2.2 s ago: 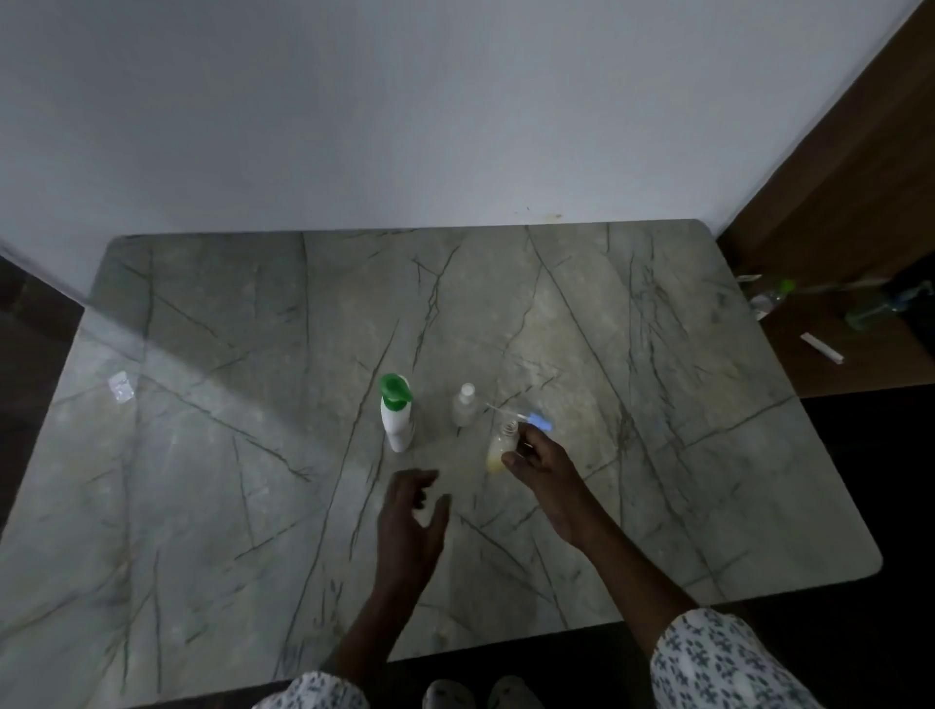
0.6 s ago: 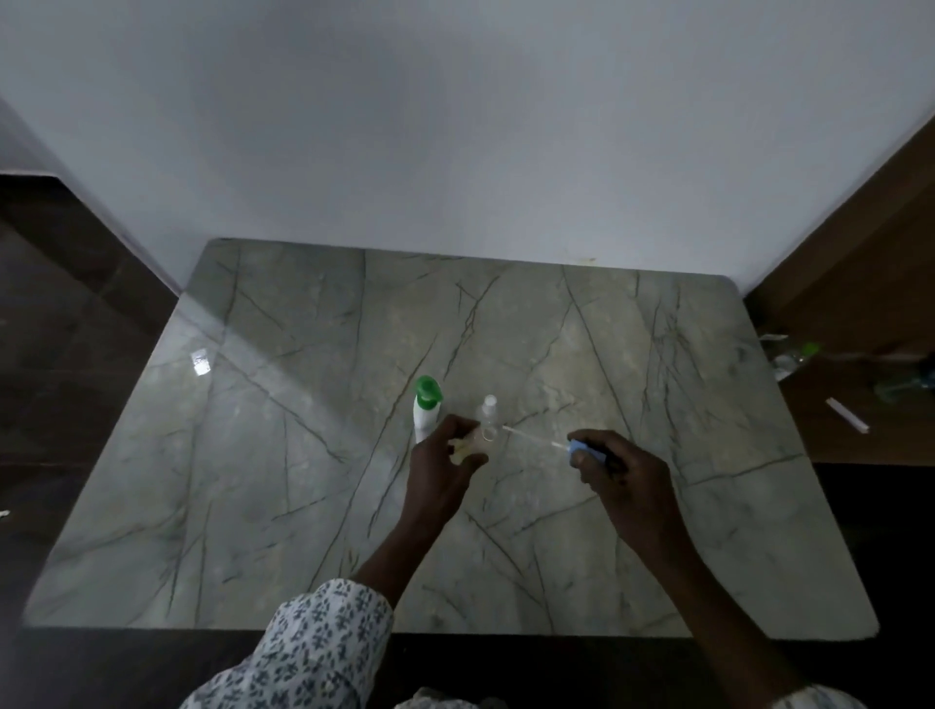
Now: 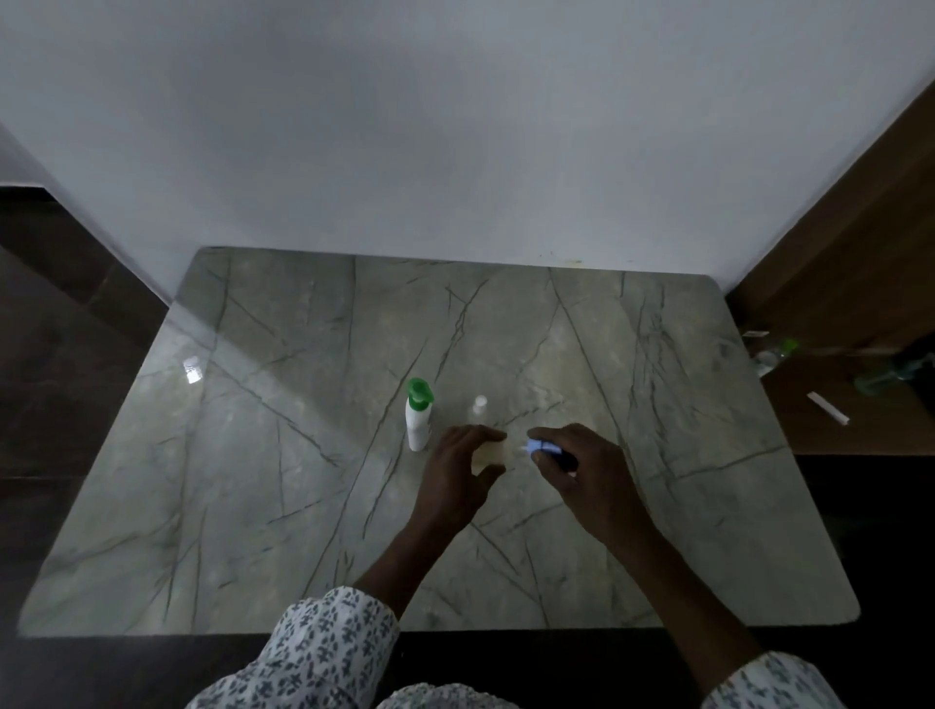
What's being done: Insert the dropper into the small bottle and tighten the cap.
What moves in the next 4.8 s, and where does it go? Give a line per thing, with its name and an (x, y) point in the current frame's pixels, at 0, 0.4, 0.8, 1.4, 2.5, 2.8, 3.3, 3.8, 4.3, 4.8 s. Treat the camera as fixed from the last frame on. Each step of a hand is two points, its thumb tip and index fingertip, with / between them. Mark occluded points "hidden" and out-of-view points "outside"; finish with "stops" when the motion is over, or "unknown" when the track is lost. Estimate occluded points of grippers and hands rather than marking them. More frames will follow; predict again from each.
small clear bottle with yellow liquid: (492, 455) (489, 444) (491, 445) (494, 457) (548, 419) (547, 422) hidden hidden hidden hidden
blue dropper cap with tube: (541, 447) (531, 433) (539, 432) (523, 450) (559, 404) (558, 409) hidden hidden hidden hidden
larger clear plastic bottle: (479, 418) (479, 418) (479, 418) (479, 418) (479, 418) (479, 418) (485, 416) (507, 408) (497, 423) (494, 436)
white spray cap with tube: (481, 402) (481, 402) (481, 402) (481, 402) (481, 402) (481, 402) (486, 399) (529, 382) (526, 401) (520, 422)
left hand: (505, 470)/(502, 437) (503, 462)/(496, 425) (507, 460)/(500, 425) (506, 473)/(499, 439) (475, 480)/(460, 442) (484, 457)/(455, 419) (499, 418)/(482, 402) (529, 426)/(503, 396) (513, 442)/(500, 418) (511, 456)/(500, 432)
right hand: (536, 453)/(531, 434) (515, 428)/(524, 440) (516, 432)/(532, 440) (523, 436)/(529, 441) (556, 410)/(563, 409) (552, 418)/(559, 413) (533, 420)/(540, 408) (504, 386)/(521, 398) (499, 401)/(517, 404) (511, 432)/(509, 424)

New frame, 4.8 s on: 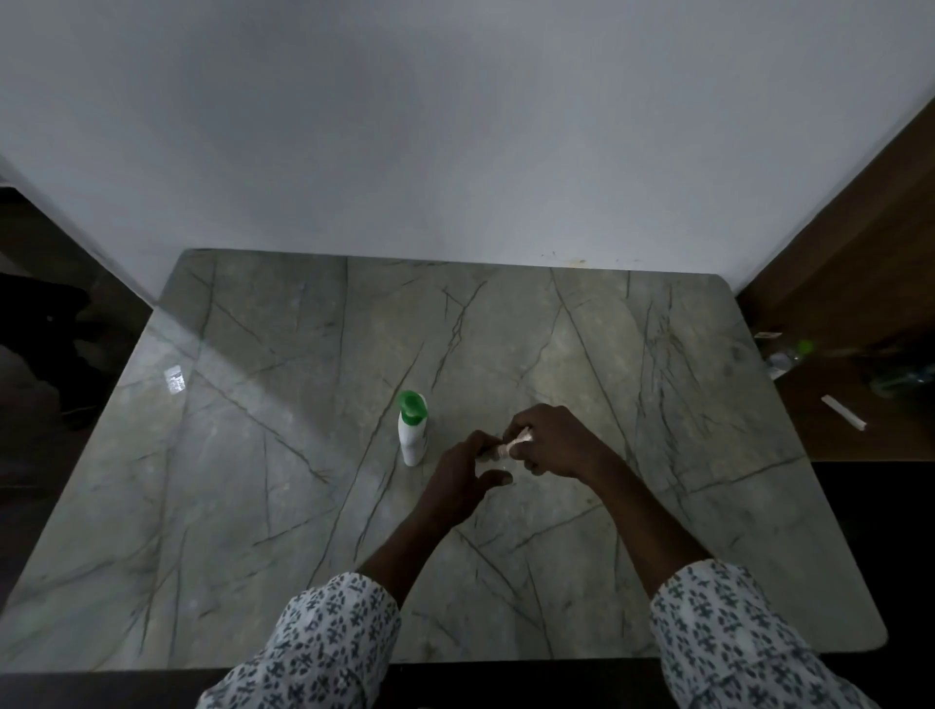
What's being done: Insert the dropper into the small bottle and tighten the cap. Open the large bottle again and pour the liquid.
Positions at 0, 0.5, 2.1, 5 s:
larger clear plastic bottle: (492, 455) (463, 463) (505, 470) (499, 472)
white spray cap with tube: (520, 439) (591, 417) (547, 457) (547, 457)
white bottle with green pump: (412, 430) (412, 430) (412, 430) (446, 467)
left hand: (511, 475)/(500, 448) (487, 477)/(473, 449) (446, 478)/(412, 461) (428, 408)/(460, 415)
right hand: (511, 449)/(509, 441) (581, 427)/(585, 405) (488, 488)/(504, 456) (428, 511)/(448, 467)

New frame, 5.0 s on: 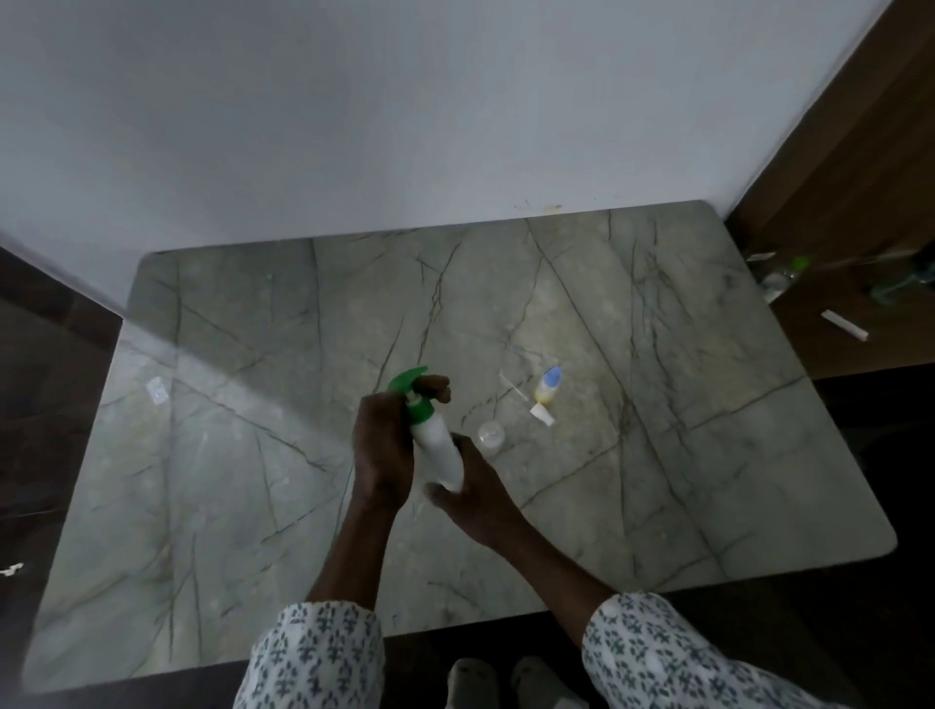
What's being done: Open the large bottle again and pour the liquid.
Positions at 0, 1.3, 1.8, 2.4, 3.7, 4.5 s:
larger clear plastic bottle: (491, 437) (472, 426) (464, 404) (459, 415) (463, 398) (469, 393)
white bottle with green pump: (434, 441) (407, 467) (389, 456) (392, 465) (389, 447) (394, 439)
left hand: (402, 386)/(439, 387) (396, 387)/(430, 418) (404, 372)/(427, 405) (416, 384)/(413, 412) (414, 358)/(437, 391) (424, 351)/(422, 385)
right hand: (423, 486)/(439, 440) (454, 436)/(470, 410) (447, 416)/(458, 376) (439, 427)/(453, 386) (440, 406)/(459, 363) (448, 402)/(466, 359)

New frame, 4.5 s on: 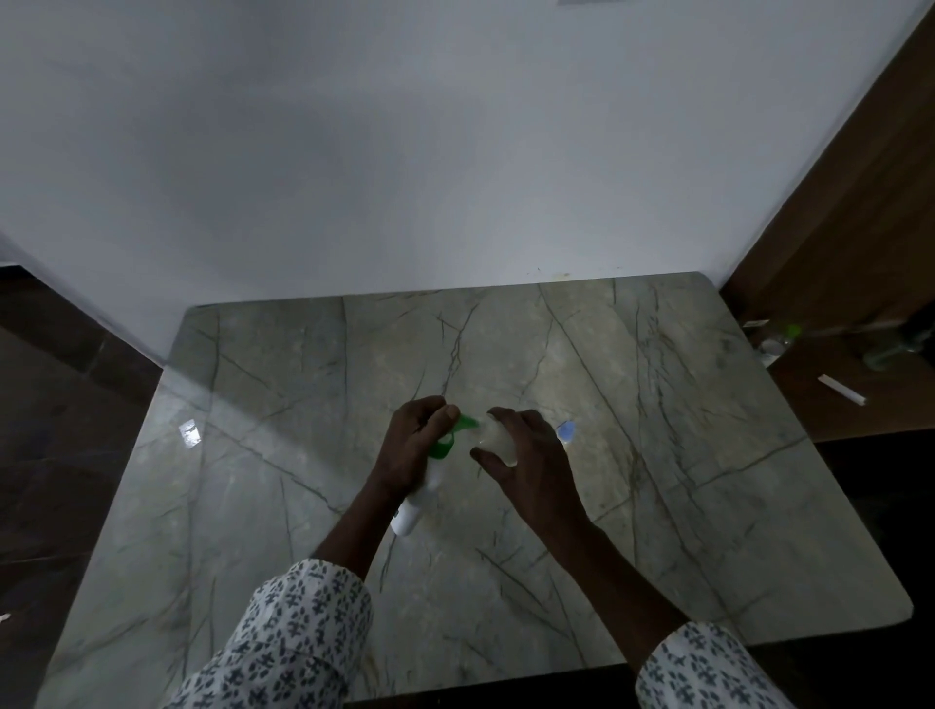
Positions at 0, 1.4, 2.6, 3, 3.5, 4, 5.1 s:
larger clear plastic bottle: (495, 441) (495, 431) (492, 429) (493, 425) (491, 383) (493, 366) (488, 368)
white bottle with green pump: (422, 484) (422, 473) (422, 467) (416, 467) (410, 424) (397, 391) (399, 393)
left hand: (457, 401)/(453, 433) (453, 394)/(445, 414) (451, 389)/(445, 402) (450, 386)/(445, 401) (452, 327)/(443, 358) (460, 290)/(453, 320) (453, 293)/(445, 316)
right hand: (475, 449)/(492, 410) (472, 440)/(489, 399) (469, 438)/(487, 396) (467, 436)/(486, 394) (471, 405)/(476, 350) (479, 368)/(471, 345) (477, 370)/(471, 349)

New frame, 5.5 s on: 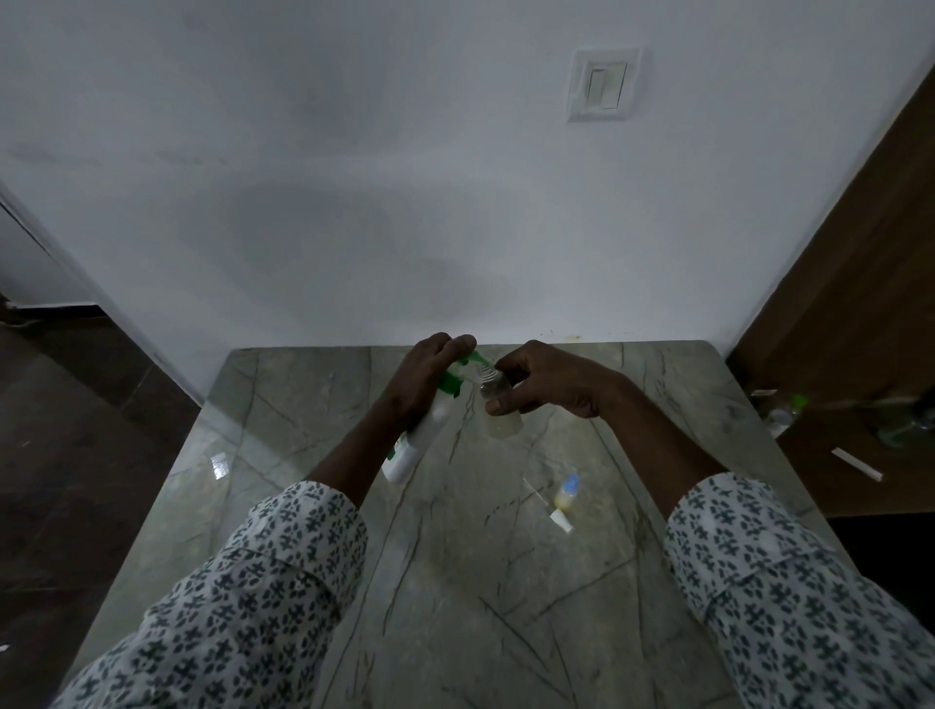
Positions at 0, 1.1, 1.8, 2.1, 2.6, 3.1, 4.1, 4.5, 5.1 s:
larger clear plastic bottle: (501, 408) (496, 415) (508, 370) (525, 362) (513, 347) (503, 294) (523, 255) (521, 256) (529, 242)
white bottle with green pump: (421, 430) (420, 428) (424, 399) (426, 396) (421, 371) (402, 318) (413, 286) (422, 273) (426, 268)
left hand: (474, 340)/(468, 364) (468, 347)/(462, 363) (484, 303)/(469, 329) (491, 305)/(471, 331) (484, 274)/(468, 302) (480, 195)/(460, 231) (518, 125)/(487, 194) (518, 126)/(489, 173) (520, 110)/(489, 164)
right hand: (490, 407)/(485, 391) (482, 414)/(477, 398) (509, 377)/(494, 349) (521, 373)/(503, 343) (509, 348)/(494, 327) (499, 293)/(482, 273) (523, 247)/(496, 231) (525, 251)/(496, 232) (532, 237)/(501, 217)

